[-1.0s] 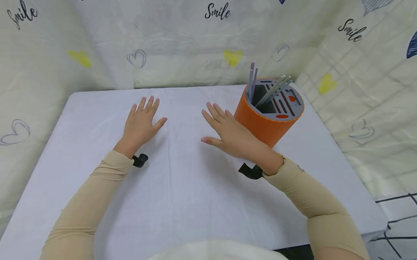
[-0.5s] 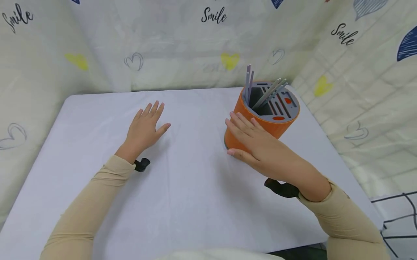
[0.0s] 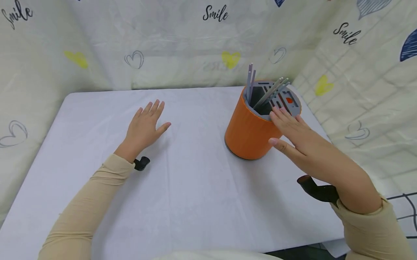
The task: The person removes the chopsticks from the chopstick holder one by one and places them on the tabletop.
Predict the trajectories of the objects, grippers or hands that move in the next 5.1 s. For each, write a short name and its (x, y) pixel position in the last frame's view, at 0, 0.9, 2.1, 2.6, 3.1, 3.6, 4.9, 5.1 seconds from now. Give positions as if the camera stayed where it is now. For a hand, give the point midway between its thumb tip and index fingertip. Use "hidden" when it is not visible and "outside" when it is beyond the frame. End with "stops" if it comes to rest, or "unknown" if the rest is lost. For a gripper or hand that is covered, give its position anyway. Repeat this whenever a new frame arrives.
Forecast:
blue chopstick: (248, 86) (248, 86) (248, 86) (248, 86) (250, 87) (248, 83) (197, 79) (198, 91)

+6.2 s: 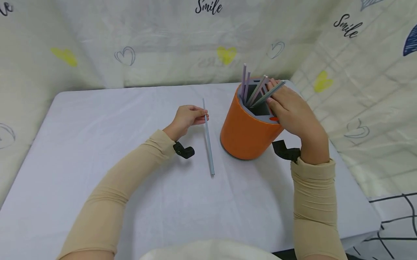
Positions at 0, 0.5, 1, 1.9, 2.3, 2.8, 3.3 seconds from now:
left hand: (212, 112) (211, 118) (210, 120) (208, 121) (210, 116) (226, 92) (242, 83)

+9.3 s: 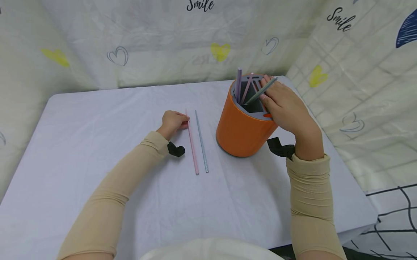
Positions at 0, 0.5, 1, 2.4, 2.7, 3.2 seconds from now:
left hand: (194, 118) (192, 117) (201, 92) (241, 80) (244, 82) (243, 65)
right hand: (266, 86) (266, 87) (265, 89) (265, 87) (265, 87) (267, 97)

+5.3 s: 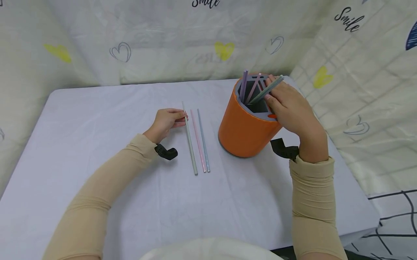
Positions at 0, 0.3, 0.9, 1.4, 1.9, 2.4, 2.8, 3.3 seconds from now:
left hand: (191, 114) (191, 117) (192, 118) (188, 116) (209, 84) (231, 83) (245, 86) (251, 85)

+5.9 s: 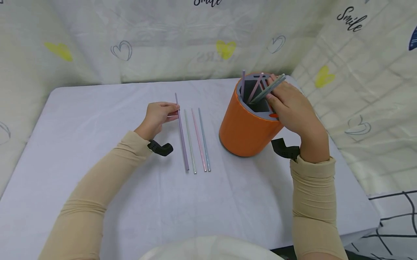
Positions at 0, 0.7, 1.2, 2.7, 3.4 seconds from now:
purple chopstick: (182, 132) (182, 138) (182, 141) (182, 124) (182, 124)
left hand: (184, 106) (184, 114) (184, 118) (252, 84) (253, 73)
right hand: (272, 96) (272, 93) (274, 98) (274, 85) (272, 90)

